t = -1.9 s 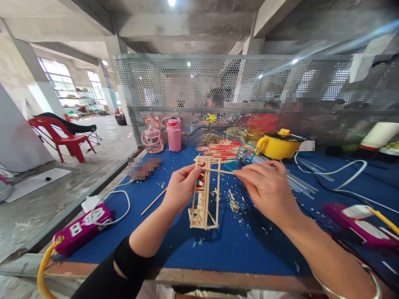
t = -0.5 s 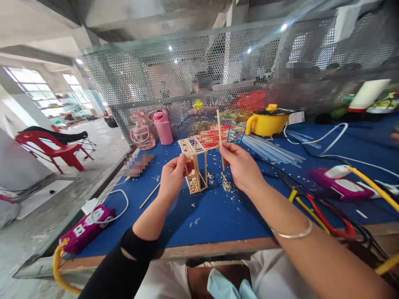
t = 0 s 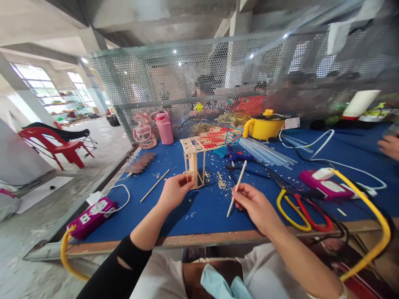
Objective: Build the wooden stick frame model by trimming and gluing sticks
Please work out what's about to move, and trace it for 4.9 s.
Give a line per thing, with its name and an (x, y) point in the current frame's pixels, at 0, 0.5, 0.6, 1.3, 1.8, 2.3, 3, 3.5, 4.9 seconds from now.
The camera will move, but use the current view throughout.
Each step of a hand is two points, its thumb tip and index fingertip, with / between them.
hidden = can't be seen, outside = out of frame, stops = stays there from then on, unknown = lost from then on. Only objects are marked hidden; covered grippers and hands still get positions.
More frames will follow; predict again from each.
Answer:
wooden stick frame model: (194, 162) (185, 165) (185, 167) (194, 164) (195, 153) (192, 163) (188, 159) (190, 159) (191, 161)
thin wooden stick: (237, 189) (241, 190) (242, 190) (216, 155) (209, 149) (206, 157) (189, 156) (190, 156) (193, 152)
left hand: (196, 180)/(195, 178) (196, 175)/(192, 175) (198, 177)/(194, 178) (204, 185)/(203, 179) (200, 166)/(198, 159) (189, 154)/(187, 150) (181, 147)/(184, 145) stops
right hand: (231, 190)/(232, 192) (235, 194)/(234, 196) (234, 195)/(234, 196) (209, 163)/(209, 163) (202, 153)/(203, 157) (201, 160)/(201, 165) (196, 171)/(192, 169) (198, 170)/(193, 166) (206, 161)/(200, 158)

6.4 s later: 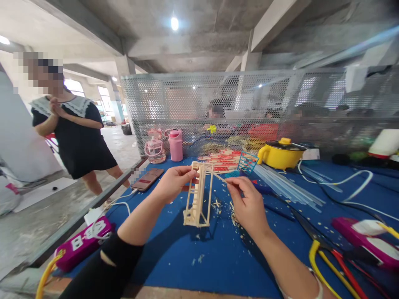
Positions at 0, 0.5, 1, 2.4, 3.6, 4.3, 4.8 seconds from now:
wooden stick frame model: (199, 195) (202, 206) (199, 201) (187, 171) (201, 191) (198, 177) (203, 180)
thin wooden stick: (219, 178) (247, 166) (243, 168) (196, 215) (226, 185) (222, 181) (224, 176)
left hand: (198, 171)/(201, 173) (214, 200)/(215, 202) (187, 206)/(185, 206) (177, 179)/(175, 178) unknown
right hand: (228, 184)/(223, 182) (245, 175)/(245, 176) (242, 177)/(241, 178) (203, 214)/(198, 205) (222, 187)/(224, 183) (222, 184)/(221, 186) (223, 185)/(221, 187)

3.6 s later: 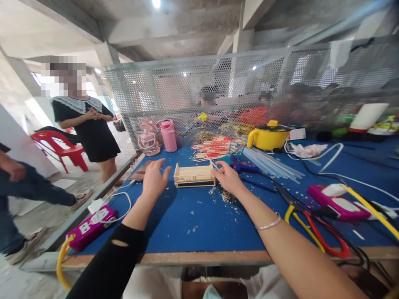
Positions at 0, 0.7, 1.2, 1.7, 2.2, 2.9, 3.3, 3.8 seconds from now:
wooden stick frame model: (195, 175) (190, 163) (194, 165) (195, 164) (195, 163) (200, 169) (203, 173) (204, 172)
thin wooden stick: (216, 168) (212, 165) (214, 160) (213, 160) (212, 160) (212, 156) (215, 159) (203, 163)
right hand: (213, 170)/(214, 166) (211, 167)/(212, 169) (213, 168)/(211, 170) (212, 168)/(210, 170) (212, 168)/(210, 170) (217, 166)/(213, 166) (219, 165)/(215, 165) (217, 162)/(215, 162)

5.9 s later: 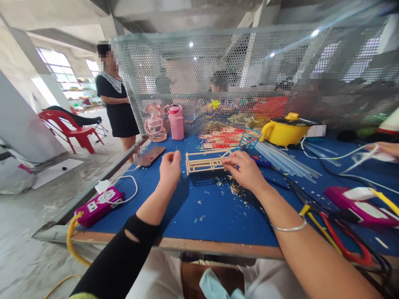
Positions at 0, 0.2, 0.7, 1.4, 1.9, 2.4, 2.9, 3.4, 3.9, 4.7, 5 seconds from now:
wooden stick frame model: (209, 162) (209, 163) (208, 161) (207, 163) (205, 167) (212, 156) (203, 174) (208, 174) (205, 141) (212, 151) (212, 151)
thin wooden stick: (224, 155) (225, 155) (224, 155) (224, 157) (227, 156) (229, 151) (226, 154) (224, 142) (236, 144) (213, 171) (213, 172)
left hand: (180, 154)/(183, 157) (194, 178)/(194, 178) (189, 169)/(194, 167) (188, 172)/(192, 169) (186, 169)/(189, 170) (198, 137)/(198, 141) (204, 149)/(206, 151) (209, 150)/(210, 155) (208, 158)/(211, 155) (201, 144)/(207, 155) (208, 150)/(207, 155)
right hand: (225, 163)/(221, 165) (225, 163)/(221, 165) (224, 164)/(221, 165) (224, 165)/(222, 167) (229, 158)/(228, 158) (233, 154)/(232, 156) (227, 159)/(225, 158) (225, 160)/(222, 160) (229, 159)/(230, 155) (218, 170)/(214, 173) (222, 169)/(213, 170)

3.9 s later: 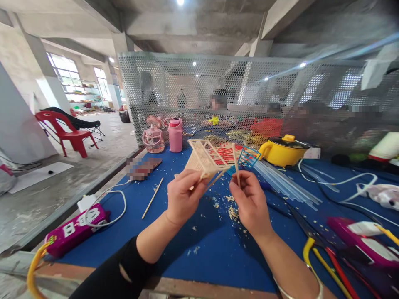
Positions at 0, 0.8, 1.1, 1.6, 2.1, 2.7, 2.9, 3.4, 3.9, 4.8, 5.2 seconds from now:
wooden stick frame model: (204, 161) (211, 172) (211, 172) (207, 175) (216, 193) (207, 176) (204, 174) (204, 177) stops
thin wooden stick: (237, 168) (211, 194) (211, 195) (213, 194) (253, 168) (218, 166) (206, 171) (204, 170) (204, 173) stops
left hand: (206, 180)/(209, 177) (200, 165)/(205, 176) (206, 172)/(205, 176) (201, 167)/(201, 180) (218, 184)/(217, 180) (203, 173)/(196, 166) (195, 167)/(194, 162) (189, 167)/(191, 167) stops
right hand: (229, 183)/(230, 179) (216, 194)/(212, 198) (220, 192)/(210, 192) (218, 191)/(213, 191) (231, 176)/(229, 176) (226, 182)/(222, 177) (220, 187)/(219, 190) (220, 188)/(215, 186) (220, 190)/(215, 188) (220, 191)/(214, 189) (220, 193)/(214, 192)

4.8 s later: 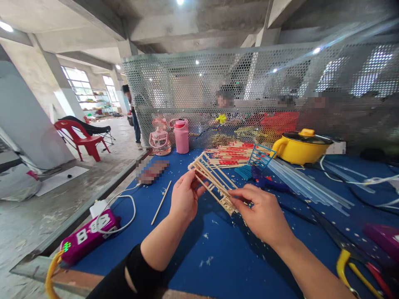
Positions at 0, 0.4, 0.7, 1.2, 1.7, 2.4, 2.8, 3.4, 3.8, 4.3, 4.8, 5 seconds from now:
wooden stick frame model: (214, 183) (214, 182) (213, 182) (212, 182) (211, 181) (210, 182) (197, 179) (207, 190) (210, 189) (209, 185) (206, 177) (203, 177)
thin wooden stick: (213, 180) (213, 181) (213, 181) (211, 180) (210, 180) (211, 179) (275, 187) (285, 220) stops
left hand: (195, 170)/(200, 169) (195, 170)/(201, 169) (199, 170)/(202, 170) (202, 172)/(204, 171) (201, 171)/(204, 171) (195, 176)/(198, 175) (188, 186)/(185, 184) (202, 208)/(204, 205) (190, 195)/(208, 203) (192, 187)/(187, 184) (199, 190)/(193, 178) (195, 189)/(187, 177)
right hand: (233, 196)/(226, 194) (232, 198)/(226, 197) (231, 198)/(225, 197) (230, 198)/(223, 198) (229, 197)/(223, 197) (232, 194)/(228, 195) (291, 211)/(287, 204) (257, 214)/(256, 218) (230, 214)/(224, 214) (210, 209)/(211, 209) (204, 191)/(204, 192) (198, 184)/(197, 184)

